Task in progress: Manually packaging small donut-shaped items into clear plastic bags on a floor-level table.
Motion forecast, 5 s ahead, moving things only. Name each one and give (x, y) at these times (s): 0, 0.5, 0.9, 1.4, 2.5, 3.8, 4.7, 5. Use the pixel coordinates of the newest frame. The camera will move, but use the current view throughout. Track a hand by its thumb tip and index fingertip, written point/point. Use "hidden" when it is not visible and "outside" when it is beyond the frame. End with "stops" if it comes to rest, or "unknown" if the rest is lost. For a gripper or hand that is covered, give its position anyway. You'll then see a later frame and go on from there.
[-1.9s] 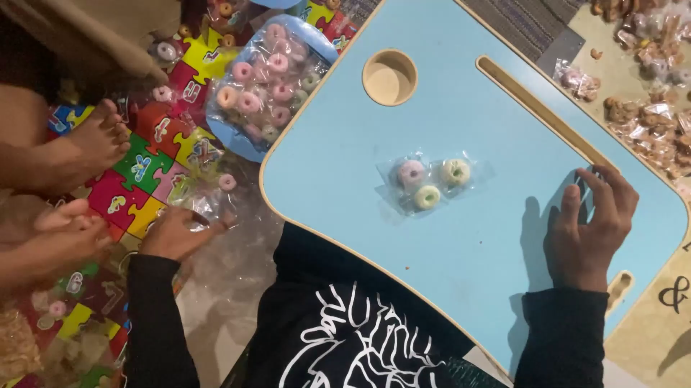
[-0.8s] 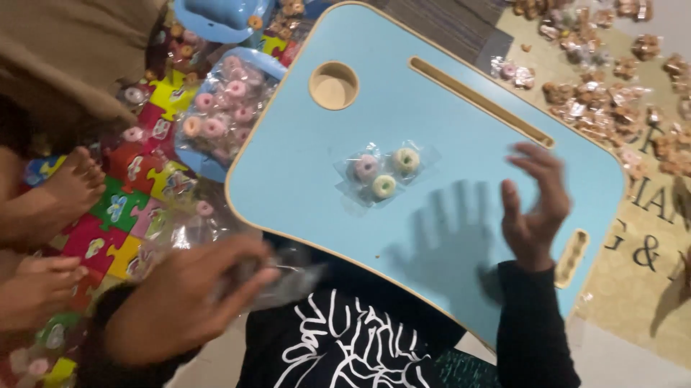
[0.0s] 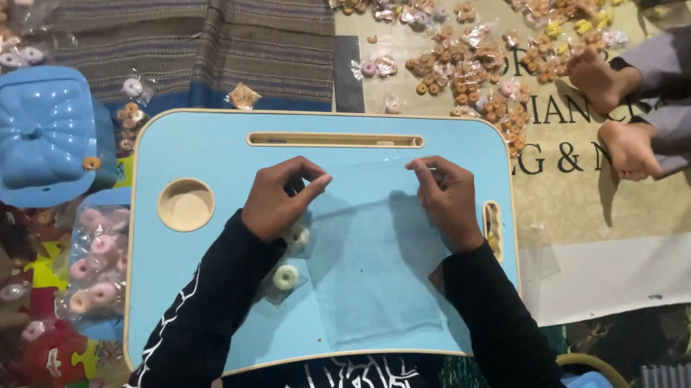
clear plastic bag: (374, 246) (373, 227) (371, 224) (376, 221) (374, 236) (366, 233) (360, 238) (363, 228)
small wrapped light green donut: (285, 277) (285, 277) (285, 277) (285, 277) (409, 284) (393, 289) (391, 279) (391, 275)
left hand: (327, 181)/(325, 178) (319, 220)/(311, 194) (267, 283)/(259, 261) (286, 273)/(250, 239) (281, 263)/(285, 230) (359, 301)/(368, 291) (373, 308)/(375, 297) (372, 313)/(377, 299)
right hand: (418, 165)/(406, 169) (430, 152)/(450, 127) (358, 301)/(352, 263) (363, 303)/(366, 260) (411, 306)/(416, 293) (392, 349)/(400, 293) (372, 316)/(371, 283) (385, 323)/(387, 303)

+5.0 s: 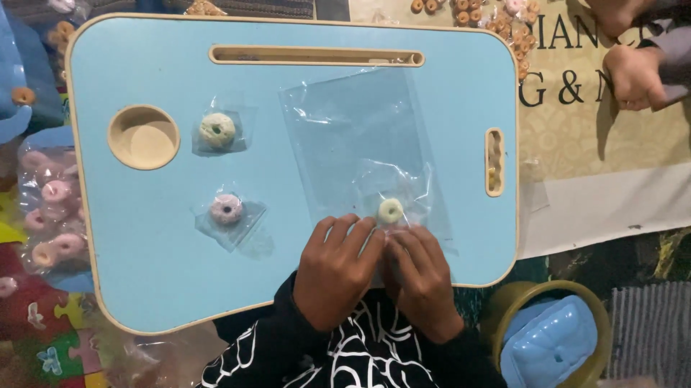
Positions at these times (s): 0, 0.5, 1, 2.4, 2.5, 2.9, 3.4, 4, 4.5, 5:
clear plastic bag: (362, 156) (365, 168) (372, 182) (384, 196) (383, 196) (388, 198) (385, 200) (387, 199) (389, 196) (384, 186)
small wrapped light green donut: (390, 210) (398, 158) (409, 171) (417, 154) (417, 154) (417, 136) (433, 136) (435, 126) (435, 130) (419, 108)
left hand: (372, 248)/(378, 232) (387, 259)/(391, 246) (402, 278)/(404, 264) (416, 285)/(416, 276) (413, 286)/(413, 279) (412, 285)/(412, 279) (376, 196)/(368, 165) (376, 212)/(364, 180) (429, 175)/(423, 138) (421, 162)/(412, 115)
right hand: (384, 258)/(386, 238) (372, 242)/(381, 191) (365, 221)/(389, 180) (384, 199)/(403, 160) (383, 199)/(403, 161) (384, 194)/(408, 155) (384, 195)/(405, 153) (382, 192)/(413, 148) (382, 218)/(395, 177) (387, 308)/(383, 273)

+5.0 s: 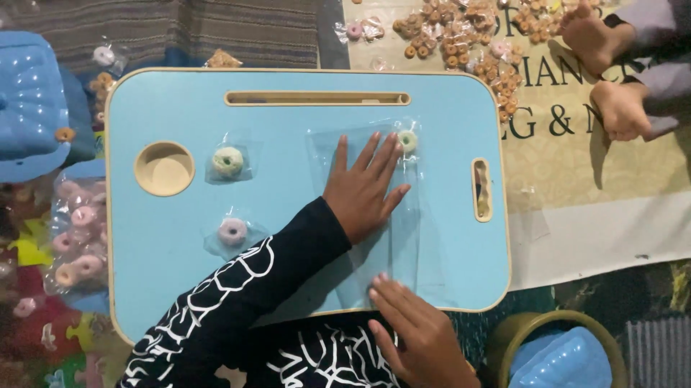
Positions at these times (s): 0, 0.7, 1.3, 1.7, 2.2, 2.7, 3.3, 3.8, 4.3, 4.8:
clear plastic bag: (373, 210) (355, 214) (370, 199) (364, 197) (362, 201) (361, 201) (361, 207) (362, 200) stops
small wrapped light green donut: (406, 141) (406, 141) (406, 141) (406, 141) (406, 141) (376, 139) (378, 136) (380, 137) (384, 126) (387, 125)
wrapped lilac donut: (232, 231) (251, 259) (458, 258) (406, 298) (386, 228) (337, 180) (336, 167) (336, 163) (341, 145) (339, 143)
left hand: (405, 187)/(396, 146) (256, 274)/(256, 260) (377, 275)/(370, 265) (375, 267)/(374, 265) (389, 279)/(386, 268) (396, 284)/(394, 270) (324, 204)/(321, 174) (319, 207)/(319, 184) (318, 207)/(318, 187) (331, 201)/(322, 175)
right hand: (376, 327)/(372, 292) (325, 306)/(319, 275) (458, 266)/(477, 241) (406, 301)/(420, 298) (382, 291)/(387, 246) (349, 241)/(338, 195) (344, 214)/(341, 173) (343, 223)/(340, 181) (323, 221)/(340, 167) (322, 221)/(341, 166)

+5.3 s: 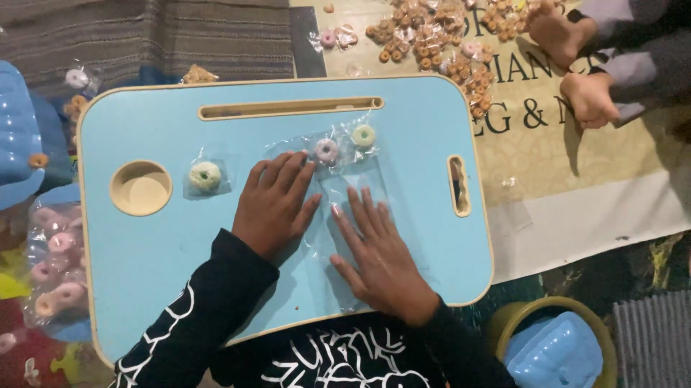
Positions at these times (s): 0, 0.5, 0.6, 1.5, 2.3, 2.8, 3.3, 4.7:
larger wrapped pale green donut: (204, 176) (204, 176) (204, 176) (218, 161) (220, 159) (230, 154) hidden (440, 242)
left hand: (319, 195)/(312, 165) (236, 143)/(217, 112) (228, 143)/(174, 111) (240, 141)/(233, 145) (241, 140)/(234, 143) (249, 141)/(243, 144) (248, 140)/(244, 137) (368, 298)/(352, 269)
right hand: (331, 256)/(330, 205) (421, 190)/(403, 167) (394, 110)/(389, 93) (388, 105)/(380, 110) (385, 105)/(379, 106) (382, 105)/(376, 107) (378, 108)/(374, 111) (454, 252)/(491, 228)

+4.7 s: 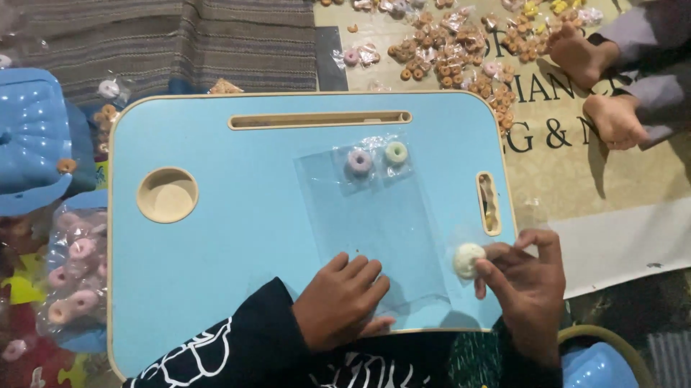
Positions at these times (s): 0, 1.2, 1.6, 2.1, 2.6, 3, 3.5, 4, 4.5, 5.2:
small wrapped light green donut: (395, 153) (373, 145) (370, 149) (381, 156) (386, 148) stops
wrapped lilac donut: (358, 162) (338, 165) (336, 168) (343, 168) (348, 155) stops
larger wrapped pale green donut: (469, 260) (388, 272) (373, 256) (345, 243) (343, 227) (331, 208) (327, 186) (329, 170) (321, 158) (321, 158)
left hand: (393, 317)/(377, 287) (386, 294)/(387, 288) (392, 310)/(396, 291) (329, 206)/(320, 198) (307, 195)/(305, 173) (311, 197)/(307, 167) (323, 200)/(312, 163) (337, 212)/(318, 165) (334, 214)/(345, 178) (328, 203)/(326, 157)
right hand: (481, 271)/(519, 247) (404, 313)/(405, 275) (384, 302)/(379, 267) (361, 268)/(348, 240) (359, 257)/(345, 227) (347, 248)/(336, 206) (346, 236)/(331, 202) (343, 243)/(329, 189) (338, 242)/(336, 189) (485, 311)/(447, 301)

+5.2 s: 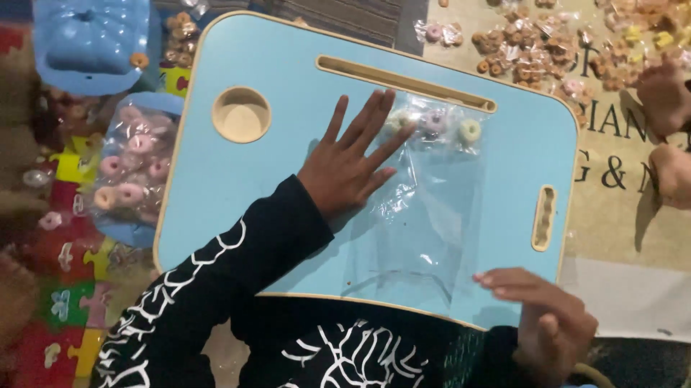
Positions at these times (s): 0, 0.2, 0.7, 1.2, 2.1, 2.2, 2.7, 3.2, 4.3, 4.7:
clear plastic bag: (419, 199) (419, 190) (419, 190) (419, 190) (419, 190) (419, 190) (423, 188) (417, 177) (410, 183) (411, 182)
small wrapped light green donut: (469, 131) (469, 131) (469, 131) (469, 131) (469, 131) (469, 131) (469, 131) (456, 117) (449, 108) (449, 108)
larger wrapped pale green donut: (401, 122) (401, 122) (401, 122) (401, 122) (401, 122) (401, 122) (401, 122) (386, 129) hidden hidden
wrapped pink donut: hidden hidden hidden (134, 143) (479, 252) (479, 252) (449, 311) (433, 224) (447, 156) (449, 149)
wrapped pink donut: (140, 144) (140, 144) (135, 140) (86, 112) (367, 174) (367, 173) (367, 173) (367, 173) hidden hidden
left hand: (396, 170)/(411, 123) (243, 113)/(234, 74) (132, 160)/(123, 142) (104, 132)/(82, 121) (362, 177)/(347, 163) (413, 250)/(405, 222) (415, 249)/(416, 244) (429, 252)/(431, 239) (419, 145)/(434, 101) (420, 146)/(438, 113)
right hand: (548, 315)/(500, 296) (530, 226)/(520, 224) (512, 224)/(501, 223) (515, 228)/(506, 227) (509, 254)/(529, 240) (481, 271)/(498, 255) (454, 334)/(461, 318) (420, 292)/(422, 270) (403, 229)/(427, 186) (397, 213)/(434, 174)

